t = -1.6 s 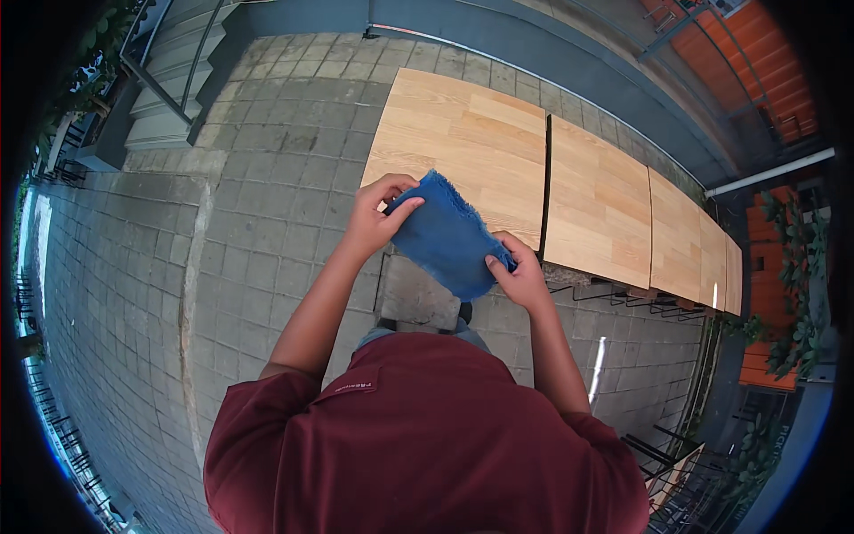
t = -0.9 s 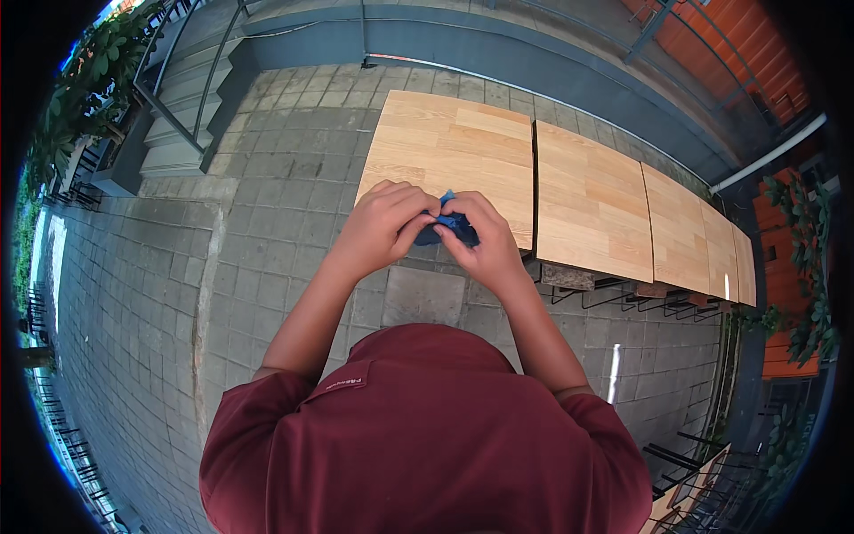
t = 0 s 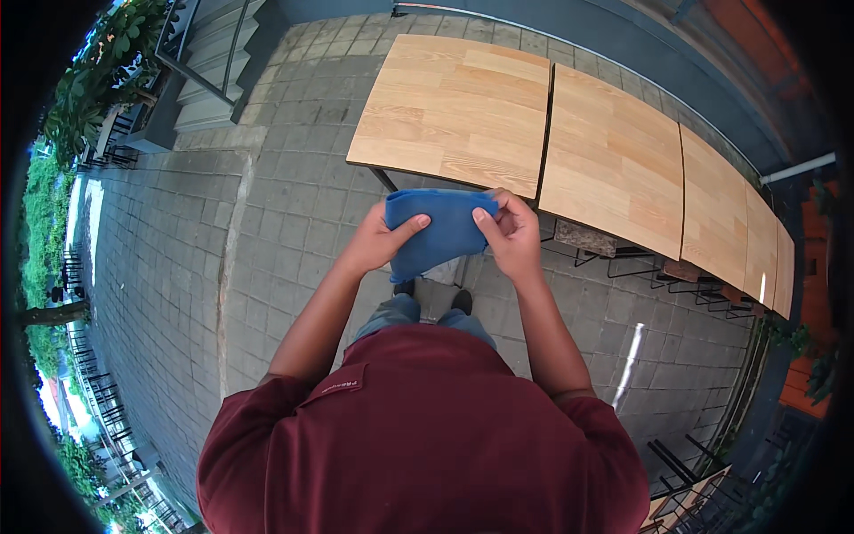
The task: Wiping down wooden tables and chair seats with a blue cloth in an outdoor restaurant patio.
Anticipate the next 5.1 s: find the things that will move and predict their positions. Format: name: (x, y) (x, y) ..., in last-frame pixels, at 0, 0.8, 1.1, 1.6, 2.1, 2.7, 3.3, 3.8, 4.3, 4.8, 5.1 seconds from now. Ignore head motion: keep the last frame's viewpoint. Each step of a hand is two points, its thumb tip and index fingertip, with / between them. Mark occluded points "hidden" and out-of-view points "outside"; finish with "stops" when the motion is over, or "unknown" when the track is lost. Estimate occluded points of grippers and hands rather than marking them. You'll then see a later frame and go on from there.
blue cloth: (436, 231) (391, 276) (411, 275) (432, 280) (446, 258) (448, 264) (449, 264) (445, 279) (459, 233) (450, 283) (454, 266)
left hand: (424, 218)/(428, 204) (364, 259)/(368, 262) (375, 285)/(365, 298) (411, 292)/(403, 295) (398, 245)/(396, 228) stops
right hand: (472, 209)/(481, 207) (425, 254)/(432, 246) (448, 269)/(456, 260) (453, 265)/(455, 267) (443, 254)/(453, 237) (432, 260)/(446, 239) (435, 260)/(448, 239) (430, 274)/(445, 256) (445, 220)/(458, 204) (435, 280)/(445, 263) (440, 257)/(453, 239)

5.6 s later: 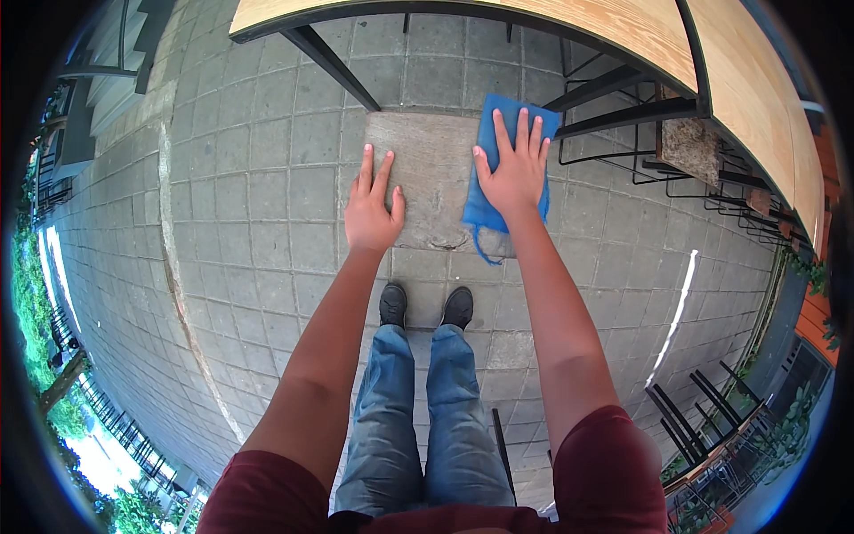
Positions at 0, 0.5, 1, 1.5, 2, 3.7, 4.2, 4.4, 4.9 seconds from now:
blue cloth: (511, 163) (504, 221) (497, 147) (485, 234) (485, 146) (465, 233) (473, 154) (473, 146) (465, 235)
right hand: (478, 148)/(499, 111) (465, 228)/(485, 190) (460, 128)/(478, 92) (446, 244)/(462, 207) (454, 123)/(466, 90) (433, 230)/(442, 190) (438, 134)/(449, 99) (438, 124)/(449, 90) (427, 254)/(439, 217)

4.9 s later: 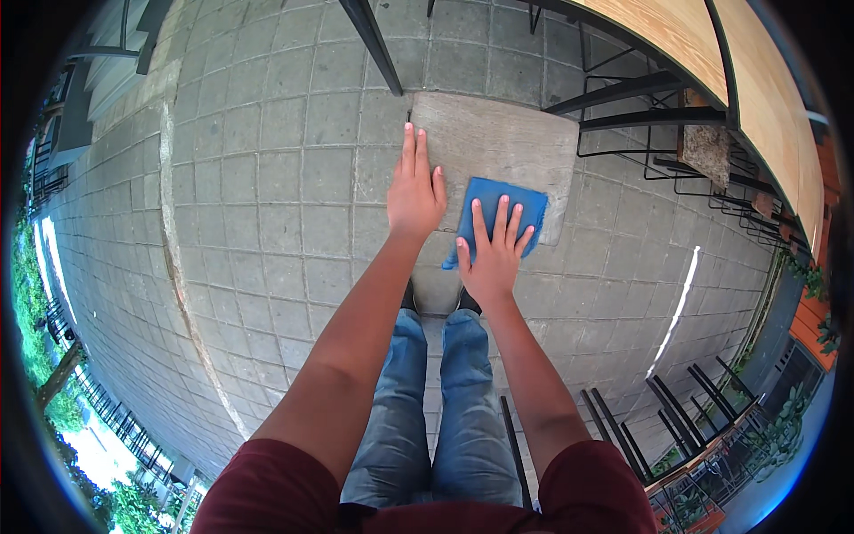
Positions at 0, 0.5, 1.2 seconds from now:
blue cloth: (500, 220) (508, 148) (490, 214)
left hand: (436, 168)/(420, 130) (435, 168)/(419, 131) (427, 163)/(403, 130)
right hand: (462, 238)/(476, 202) (474, 131)/(484, 96) (450, 234)/(461, 197)

